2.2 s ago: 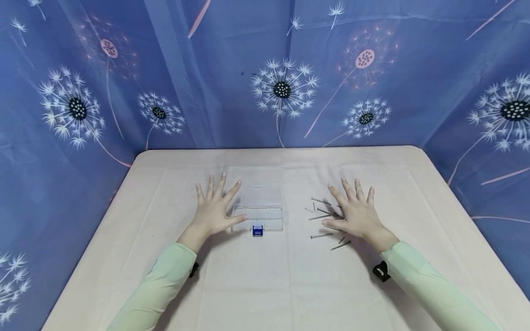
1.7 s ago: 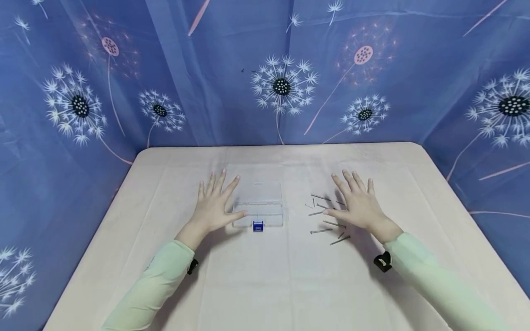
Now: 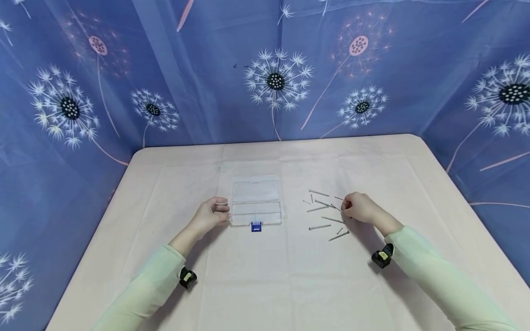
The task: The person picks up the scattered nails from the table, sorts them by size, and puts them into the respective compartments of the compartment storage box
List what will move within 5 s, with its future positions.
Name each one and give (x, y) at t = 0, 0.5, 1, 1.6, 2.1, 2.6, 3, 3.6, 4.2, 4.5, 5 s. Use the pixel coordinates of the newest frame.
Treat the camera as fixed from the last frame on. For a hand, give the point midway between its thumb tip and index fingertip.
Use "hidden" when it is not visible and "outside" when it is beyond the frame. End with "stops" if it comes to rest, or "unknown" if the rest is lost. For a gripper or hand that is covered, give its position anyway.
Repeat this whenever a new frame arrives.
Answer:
long steel nail: (339, 209) (337, 210) (339, 206) (332, 199) (319, 198) (301, 196) (283, 195) (267, 201) (261, 204) (263, 210) (263, 210)
right hand: (346, 212) (348, 213) (348, 212) (341, 203) (329, 201) (309, 199) (292, 197) (275, 202) (269, 204) (276, 202) (296, 197)

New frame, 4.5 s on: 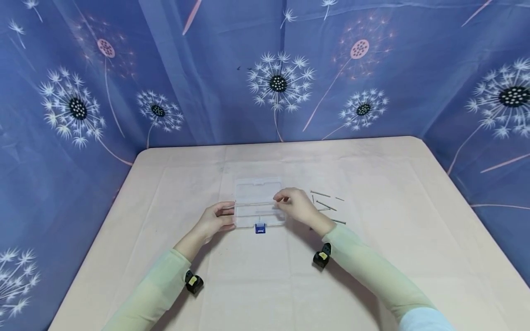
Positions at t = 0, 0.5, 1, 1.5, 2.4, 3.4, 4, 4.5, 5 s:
long steel nail: (318, 210) (318, 210) (318, 210) (318, 210) (320, 212) (321, 203) (305, 203) (291, 202) (277, 202)
right hand: (278, 202) (297, 198) (320, 196) (330, 204) (332, 212) (332, 209) (319, 206) (304, 204) (289, 203)

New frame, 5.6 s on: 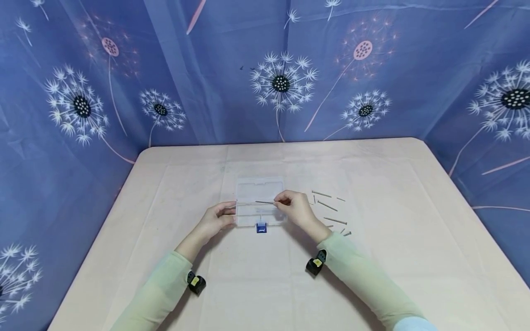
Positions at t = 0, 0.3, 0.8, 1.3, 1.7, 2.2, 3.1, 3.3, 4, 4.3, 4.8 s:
right hand: (278, 202) (276, 202) (276, 202) (288, 198) (307, 198) (327, 207) (346, 219) (349, 220) (349, 224) (350, 224) (352, 218)

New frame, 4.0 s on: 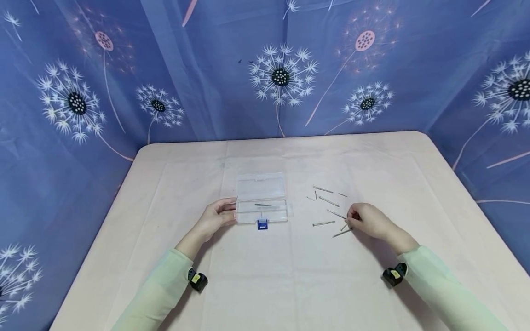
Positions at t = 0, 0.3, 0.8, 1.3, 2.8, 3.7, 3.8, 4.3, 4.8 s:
long steel nail: (337, 215) (339, 216) (340, 213) (341, 211) (295, 196) (271, 197) (268, 198) stops
right hand: (351, 220) (352, 221) (354, 215) (352, 213) (306, 199) (281, 197) (278, 198) (272, 202) (283, 199)

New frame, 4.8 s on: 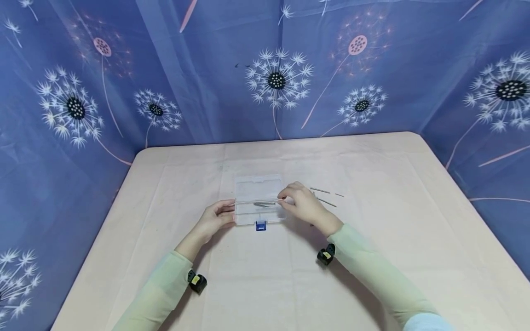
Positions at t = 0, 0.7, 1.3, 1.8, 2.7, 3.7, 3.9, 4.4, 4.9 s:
long steel nail: (326, 202) (326, 202) (326, 202) (324, 203) (325, 204) (318, 205) (313, 203) (299, 199) (281, 200)
right hand: (281, 200) (315, 199) (334, 203) (335, 207) (336, 207) (327, 205) (324, 203) (309, 200) (290, 200)

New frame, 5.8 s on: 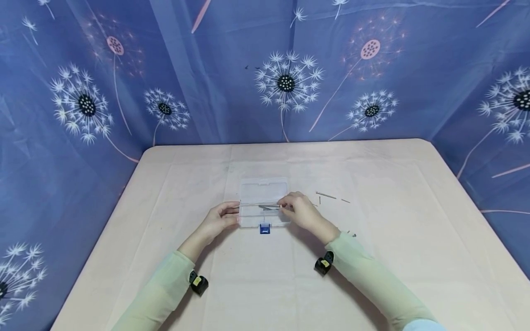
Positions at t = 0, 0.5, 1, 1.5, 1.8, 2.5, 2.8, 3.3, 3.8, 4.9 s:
long steel nail: (327, 229) (327, 229) (327, 229) (327, 229) (326, 228) (325, 228) (325, 226) (315, 216) (297, 208) (269, 204)
right hand: (283, 207) (296, 209) (320, 211) (333, 220) (336, 228) (336, 228) (335, 227) (327, 219) (308, 210) (278, 206)

